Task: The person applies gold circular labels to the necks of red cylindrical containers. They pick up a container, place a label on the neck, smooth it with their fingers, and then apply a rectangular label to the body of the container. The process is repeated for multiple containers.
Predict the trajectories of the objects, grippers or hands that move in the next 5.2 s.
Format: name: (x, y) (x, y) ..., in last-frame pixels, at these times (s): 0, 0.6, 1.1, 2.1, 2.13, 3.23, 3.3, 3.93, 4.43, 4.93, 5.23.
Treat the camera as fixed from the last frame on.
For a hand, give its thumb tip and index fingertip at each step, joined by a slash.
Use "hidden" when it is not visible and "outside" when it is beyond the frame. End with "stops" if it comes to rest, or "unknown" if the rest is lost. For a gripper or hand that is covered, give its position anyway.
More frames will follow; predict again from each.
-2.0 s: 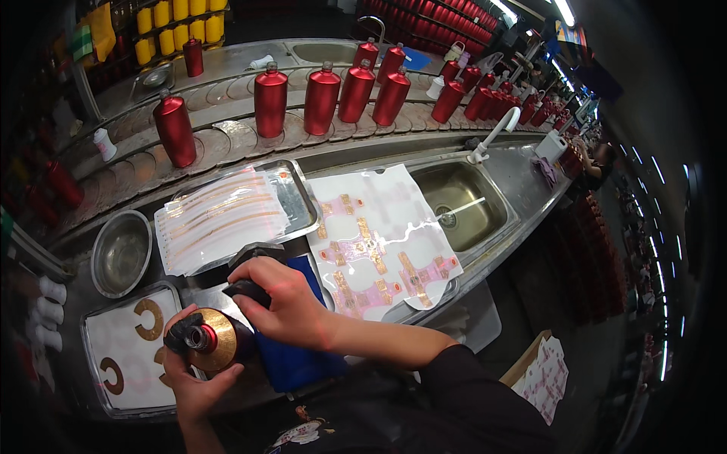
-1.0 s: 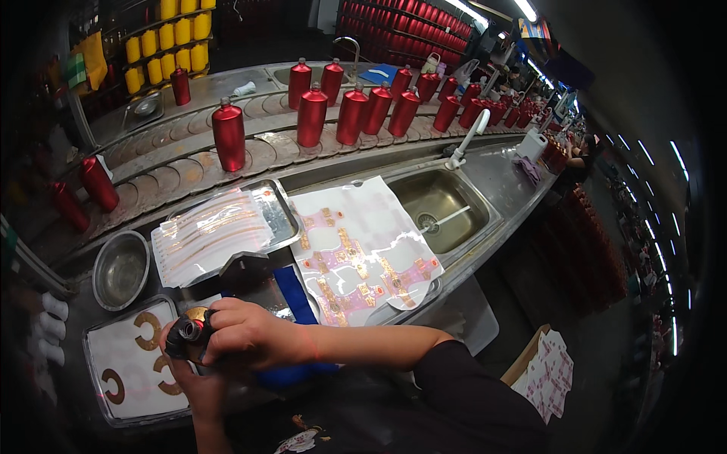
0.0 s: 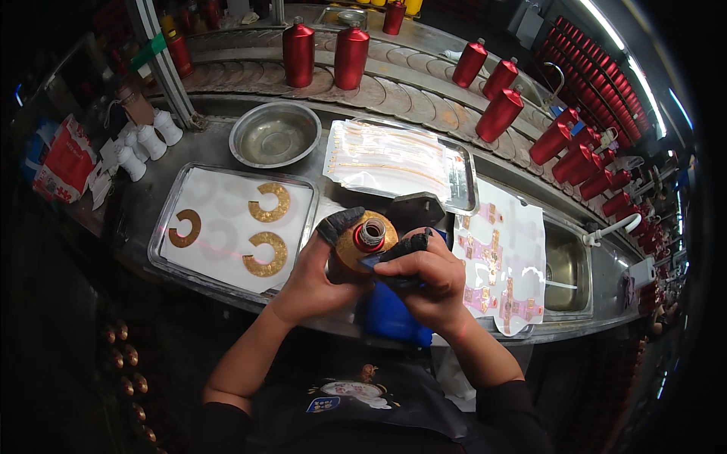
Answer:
red bottle with gold shoulder: (358, 252) (346, 241) (347, 242) (337, 244) (337, 244) (343, 235) (344, 231) (344, 243) (401, 250) (409, 264) (407, 262)
dark flat scraper: (389, 266) (332, 282) (377, 271) (371, 202) (368, 196) (390, 244) (382, 246) (358, 275) (454, 305) (435, 286) (438, 283)
left hand: (374, 282)/(356, 217) (366, 261)/(329, 220) (366, 275)/(332, 220) (354, 291)/(340, 218) (352, 292)/(338, 219) (371, 268)/(339, 216) (373, 261)/(340, 215) (370, 275)/(324, 204) (419, 258)/(372, 209) (426, 265)/(375, 234) (396, 250)/(360, 232)
right hand: (380, 277)/(381, 268) (340, 298)/(326, 281) (369, 281)/(371, 261) (355, 211)/(361, 198) (352, 210)/(357, 198) (384, 256)/(379, 243) (380, 264)/(371, 254) (368, 279)/(356, 269) (443, 280)/(443, 271) (415, 289)/(421, 257) (420, 289)/(425, 255)

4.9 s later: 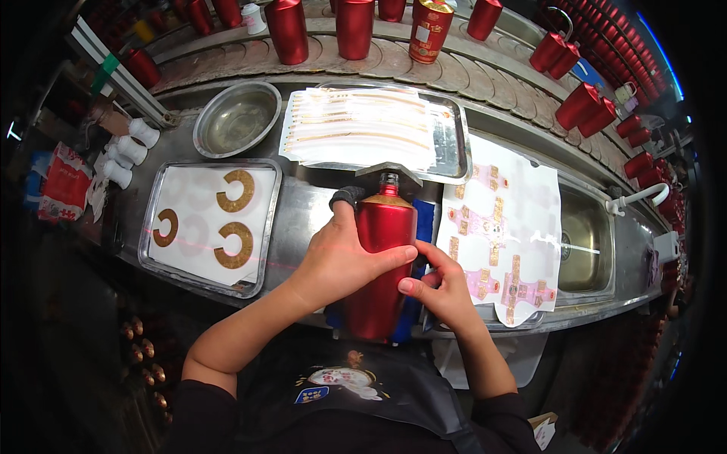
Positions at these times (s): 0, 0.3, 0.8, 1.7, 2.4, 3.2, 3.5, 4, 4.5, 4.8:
red bottle with gold shoulder: (381, 261) (378, 259) (381, 255) (381, 255) (381, 255) (384, 253) (384, 251) stops
dark flat scraper: (425, 278) (429, 274) (445, 290) (484, 175) (467, 266) (432, 362) stops
thin gold strip label: hidden hidden hidden (462, 84) (392, 321) (389, 315) (388, 314) (391, 313) stops
left hand: (408, 258)/(348, 220) (366, 242)/(330, 219) (313, 105)/(286, 93) (445, 89)/(444, 71) (361, 313)/(354, 279) (360, 318)/(343, 259) (363, 314)/(339, 246) (369, 308)/(345, 244) stops
right hand: (398, 284)/(410, 241) (405, 283)/(415, 238) (431, 267)/(437, 232) (474, 136)/(469, 91) (418, 327)/(425, 328) (416, 318)/(423, 324) stops

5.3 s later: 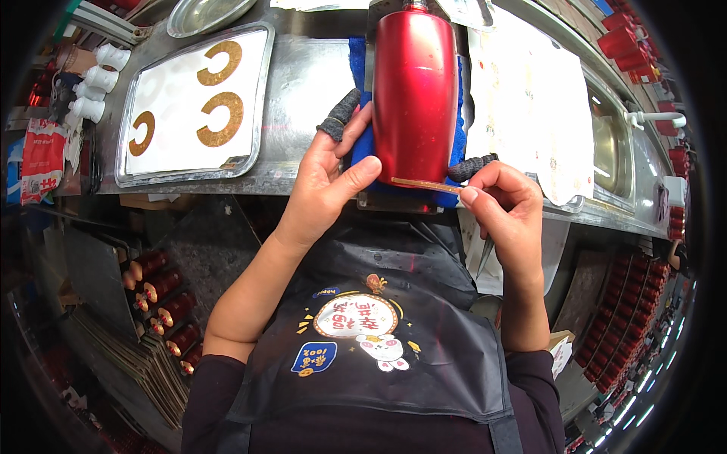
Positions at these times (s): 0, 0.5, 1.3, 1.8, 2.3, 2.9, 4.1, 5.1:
left hand: (386, 164)/(357, 101) (415, 180)/(375, 103) (401, 184)/(365, 105) (400, 186)/(368, 107) (396, 211)/(380, 147) (371, 215)/(386, 185) (373, 217)/(375, 181) (410, 193)/(425, 135)
right hand: (463, 191)/(471, 199) (466, 191)/(473, 199) (464, 192)/(469, 201) (463, 192)/(469, 201) (454, 194)/(463, 201) (455, 192)/(464, 198) (456, 208)/(464, 211) (445, 197)/(454, 197)

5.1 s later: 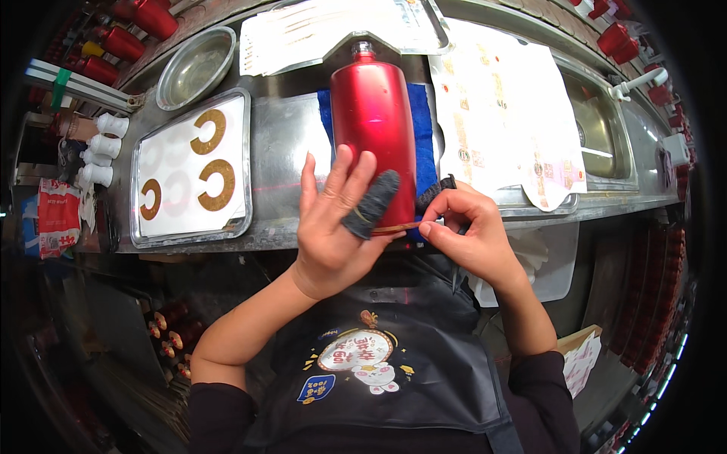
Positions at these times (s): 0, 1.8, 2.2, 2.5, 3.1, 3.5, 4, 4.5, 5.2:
thin gold strip label: (396, 228) (403, 231) (415, 226) (392, 232) (402, 231) (394, 229) stops
left hand: (393, 229)/(389, 174) (358, 255)/(360, 225) (370, 242)/(394, 227) (386, 236)/(364, 176) (365, 252)/(369, 228) (393, 235)/(409, 208) (362, 258)/(353, 228) (386, 242)/(397, 227) (358, 256)/(356, 231)
right hand: (426, 227)/(435, 226) (448, 234)/(455, 233) (440, 224)/(447, 225) (427, 233)/(434, 229) (442, 230)/(450, 229) (432, 228)/(440, 226) (437, 240)/(445, 236) (431, 229)/(438, 228) (437, 232)/(446, 231)

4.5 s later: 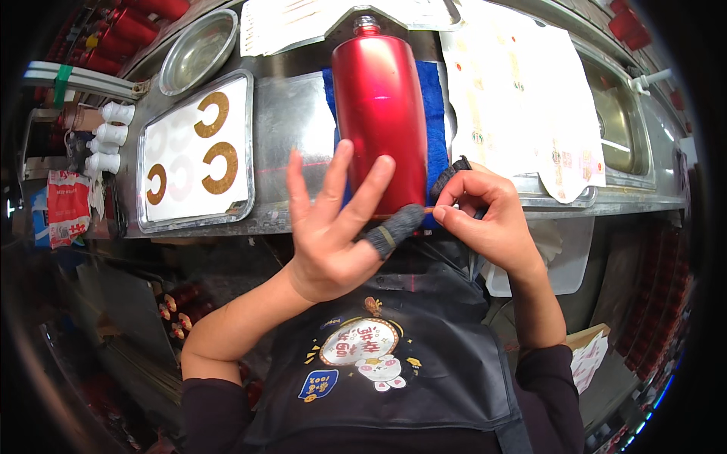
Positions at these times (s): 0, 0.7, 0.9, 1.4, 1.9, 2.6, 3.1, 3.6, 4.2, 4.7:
dark flat scraper: hidden hidden hidden hidden hidden hidden hidden hidden (460, 272) (429, 271)
thin gold strip label: (398, 213) (400, 218) (406, 215) (400, 215) (399, 220) (419, 211) (396, 217) (411, 212) (387, 218) (387, 214)
left hand: (390, 227)/(401, 212) (362, 242)/(359, 216) (362, 235)/(368, 214) (391, 217)/(391, 173) (362, 243)/(356, 214) (398, 217)/(407, 190) (361, 242)/(356, 216) (376, 233)/(391, 214) (362, 241)/(348, 202) (368, 235)/(376, 216)
right hand: (438, 214)/(446, 213) (444, 218)/(454, 218) (443, 212)/(452, 213) (432, 217)/(439, 215) (448, 226)/(456, 223) (436, 209)/(444, 208) (440, 221)/(450, 220) (435, 214)/(444, 213) (422, 219)/(436, 209) (399, 213)/(430, 194)

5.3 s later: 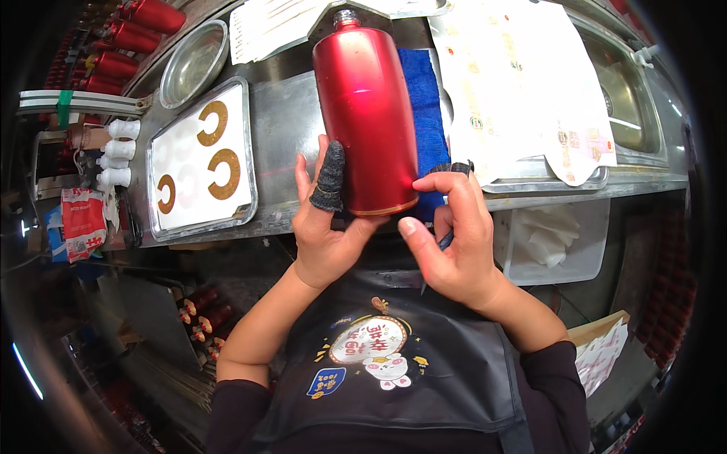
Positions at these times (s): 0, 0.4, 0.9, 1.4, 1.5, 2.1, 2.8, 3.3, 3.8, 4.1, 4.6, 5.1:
dark flat scraper: (437, 252) (436, 254) (434, 258) (433, 261) (434, 261) (440, 260) (436, 281) (431, 299) (440, 297) (434, 300) (422, 277) (445, 263)
thin gold strip label: (384, 211) (378, 212) (382, 212) (389, 211) (391, 210) (392, 211) (393, 212) (399, 211) (389, 213) stops
left hand: (380, 212)/(345, 150) (371, 213)/(349, 160) (374, 213)/(349, 158) (372, 212)/(336, 151) (374, 213)/(339, 150) (377, 214)/(340, 152) (385, 218)/(343, 154) (392, 217)/(350, 152) (397, 229)/(356, 153) unknown
right hand: (408, 220)/(422, 184) (389, 207)/(419, 170) (405, 198)/(415, 173) (413, 205)/(419, 173) (411, 206)/(419, 171) (409, 206)/(424, 174) (419, 246)/(410, 209) (422, 245)/(416, 209) (428, 239)/(423, 207) (417, 237)/(418, 217) (408, 226)/(415, 220) (416, 207)/(427, 187)

